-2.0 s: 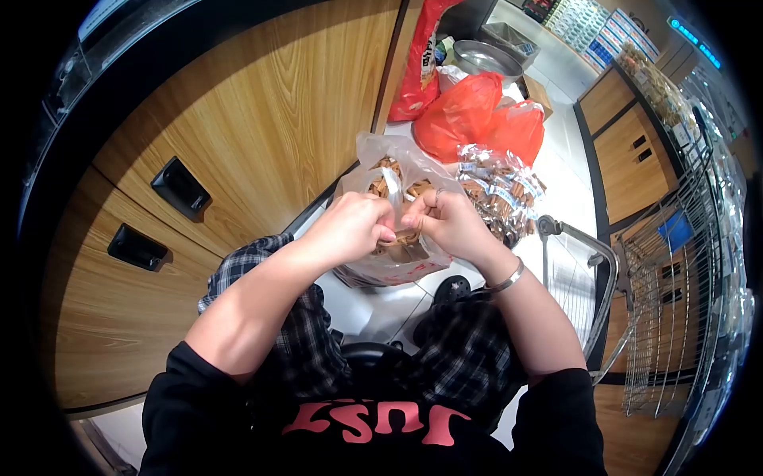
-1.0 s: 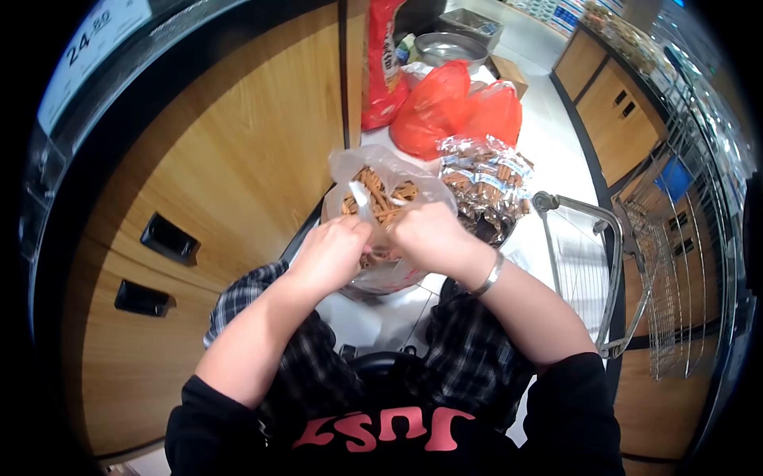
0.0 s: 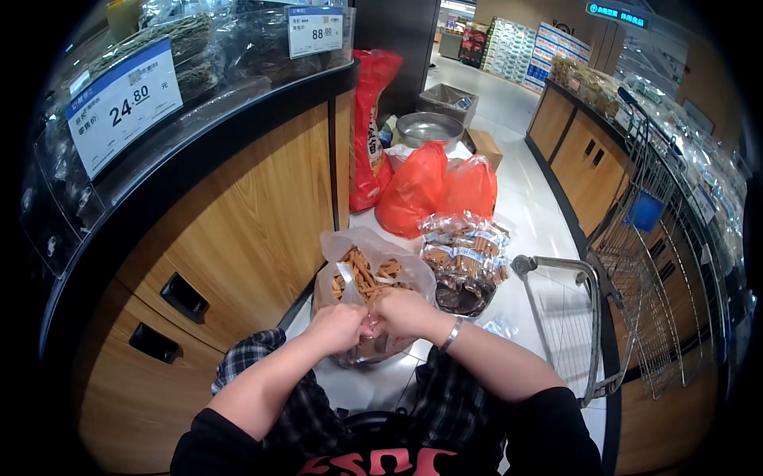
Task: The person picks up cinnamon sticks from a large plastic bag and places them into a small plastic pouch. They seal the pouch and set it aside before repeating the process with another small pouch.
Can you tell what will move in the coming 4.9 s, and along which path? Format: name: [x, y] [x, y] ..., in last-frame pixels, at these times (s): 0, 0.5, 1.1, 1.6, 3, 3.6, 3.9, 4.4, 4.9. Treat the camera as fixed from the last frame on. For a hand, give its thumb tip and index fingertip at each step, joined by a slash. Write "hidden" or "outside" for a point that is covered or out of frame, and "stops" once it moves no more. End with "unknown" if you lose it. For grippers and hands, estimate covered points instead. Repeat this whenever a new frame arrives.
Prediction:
clear pouch packed with cinnamon sticks: [373, 342] [371, 338] [366, 318] [366, 319] [364, 310] [362, 319] [362, 328] [369, 339] [366, 335]
left hand: [365, 330]/[358, 322] [361, 321]/[356, 316] [351, 306]/[349, 302] [352, 317]/[347, 312] [341, 303]/[342, 299] [339, 305]/[336, 298] [352, 318]/[348, 313] [353, 313]/[347, 310] [342, 321]/[338, 316]
right hand: [379, 328]/[381, 318] [379, 318]/[379, 312] [385, 304]/[387, 297] [384, 316]/[387, 307] [382, 308]/[386, 298] [387, 300]/[390, 296] [378, 318]/[380, 311] [373, 316]/[381, 305] [383, 309]/[383, 306]

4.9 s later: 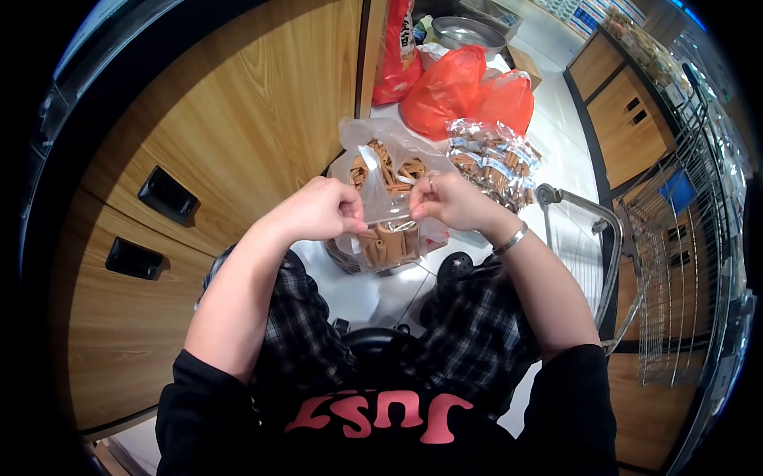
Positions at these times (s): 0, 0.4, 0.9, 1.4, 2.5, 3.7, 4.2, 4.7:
clear pouch packed with cinnamon sticks: [390, 242] [388, 197] [384, 193] [387, 215] [408, 214] [488, 219] [476, 217] [468, 214]
left hand: [363, 221]/[356, 215] [361, 180]/[360, 179] [355, 159]/[361, 166] [374, 190]/[375, 196] [367, 196]/[368, 194] [402, 151]/[395, 139] [420, 149]/[417, 141] [393, 188]/[385, 178]
right hand: [415, 211]/[415, 208] [413, 200]/[420, 142] [416, 218]/[408, 142] [409, 245]/[414, 190] [425, 182]/[428, 181] [492, 235]/[489, 239] [483, 223]/[484, 231] [484, 216]/[481, 229]

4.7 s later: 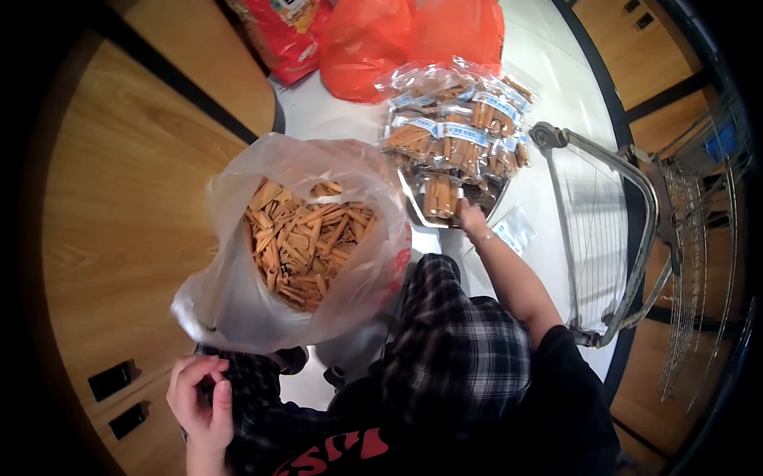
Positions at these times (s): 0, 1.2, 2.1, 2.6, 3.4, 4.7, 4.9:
clear zip pouch with blue label: [510, 234] [510, 234] [516, 246] [545, 226] [557, 236] [226, 261] [231, 268]
left hand: [224, 377]/[212, 359] [270, 407]/[253, 395] [293, 405]/[291, 392] [303, 455]/[291, 448] [309, 470]/outside [212, 320]/[221, 312] [208, 325]/[214, 325]
right hand: [462, 195]/[463, 209] [487, 258]/[497, 247] [531, 249]/[533, 250] [549, 246]/[548, 251] [567, 252]/[566, 248] [227, 330]/[254, 319] [232, 332]/[260, 324]

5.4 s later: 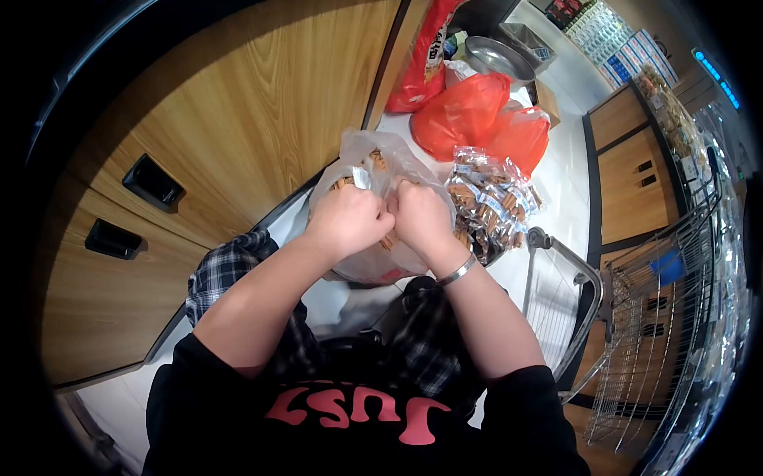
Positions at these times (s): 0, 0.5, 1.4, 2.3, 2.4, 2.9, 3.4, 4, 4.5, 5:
clear zip pouch with blue label: [384, 194] [390, 236] [386, 258] [396, 249] [403, 250] [403, 257] [392, 264] [395, 263] [333, 189] [354, 162]
left hand: [381, 216]/[366, 221] [404, 213]/[399, 200] [410, 206]/[395, 213] [406, 258]/[407, 204] [398, 283]/[416, 205] [415, 290]/[433, 206] [414, 240]/[437, 195] [421, 277]/[450, 215] [316, 140]/[349, 89] [352, 139]/[336, 92]
right hand: [395, 198]/[401, 195] [416, 220]/[420, 221] [447, 217]/[452, 212] [425, 246]/[426, 246] [424, 248]/[425, 245] [422, 275]/[407, 261] [467, 212]/[458, 175] [450, 221]/[468, 209] [434, 164]/[433, 162] [376, 204]/[377, 201]

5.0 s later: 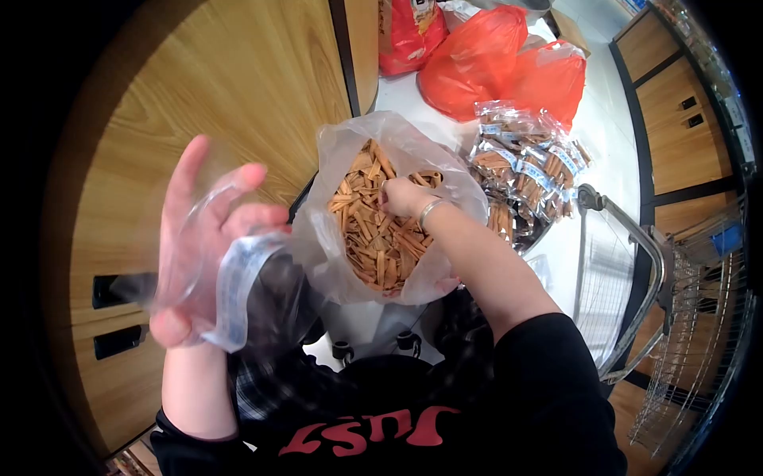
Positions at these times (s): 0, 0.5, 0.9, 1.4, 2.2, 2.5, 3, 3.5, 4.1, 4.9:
clear zip pouch with blue label: [244, 292] [259, 250] [271, 287] [294, 332] [293, 339] [287, 334] [271, 337] [259, 335] [284, 335] [303, 350]
dark cinnamon stick: hidden hidden [382, 167] [312, 168] [308, 355] [306, 336] [291, 339] [277, 334] [299, 336] [303, 370]
pair of cinnamon sticks: hidden hidden hidden hidden hidden hidden hidden [356, 175] [338, 186] [330, 259]
left hand: [181, 321]/[212, 138] [180, 324]/[206, 131] [206, 371]/[263, 155] [271, 371]/[357, 214] [231, 323]/[356, 223] [217, 342]/[314, 190] [211, 359]/[297, 187] [205, 358]/[292, 192] [215, 326]/[323, 187] [298, 363]/[372, 244]
right hand: [384, 206]/[385, 201] [392, 217]/[387, 210] [381, 159]/[384, 151] [342, 131]/[351, 85] [331, 287]/[330, 269] [345, 128]/[358, 166] [408, 253]/[412, 241] [367, 188]/[369, 182] [399, 172]/[371, 140] [377, 200]/[337, 184]

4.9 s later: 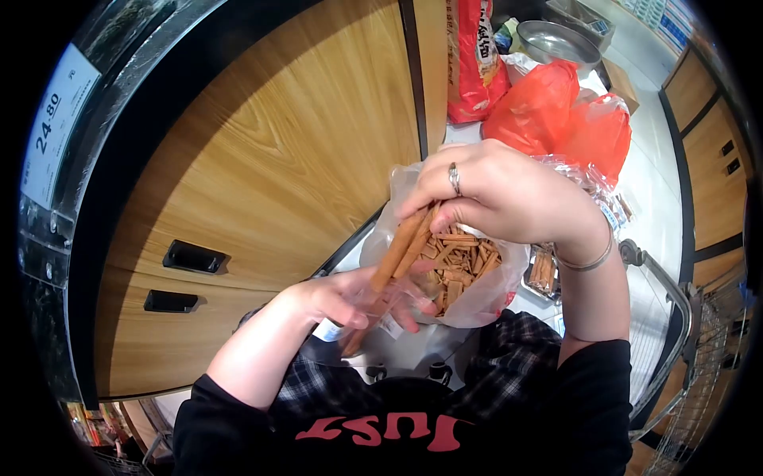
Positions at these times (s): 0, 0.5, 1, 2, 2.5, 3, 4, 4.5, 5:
clear zip pouch with blue label: [361, 321] [369, 318] [353, 310] [369, 283] [363, 284] [371, 291] [370, 306] stops
dark cinnamon stick: [356, 337] [377, 325] [366, 319] [386, 291] [379, 293] [382, 300] [382, 321] [380, 321] [389, 329]
pair of cinnamon sticks: [402, 248] [383, 261] [346, 319] [367, 292] [361, 295] [364, 301] [361, 316] [360, 318] [368, 326]
long light brown cinnamon stick: hidden hidden hidden hidden [434, 225] [469, 159] [391, 231] [355, 293] [359, 316]
left hand: [360, 321]/[428, 257] [344, 299]/[437, 236] [325, 282]/[418, 238] [326, 271]/[403, 197] [324, 270]/[401, 200] [346, 278]/[418, 209] [331, 275]/[442, 233] [331, 261]/[442, 248] [342, 255]/[446, 247]
right hand: [437, 216]/[414, 202] [415, 245]/[401, 221] [374, 261]/[373, 261] [455, 243]/[453, 241] [455, 205]/[452, 205] [520, 98]/[506, 97] [438, 178]/[431, 177] [391, 254]/[383, 249] [419, 267]/[406, 271]

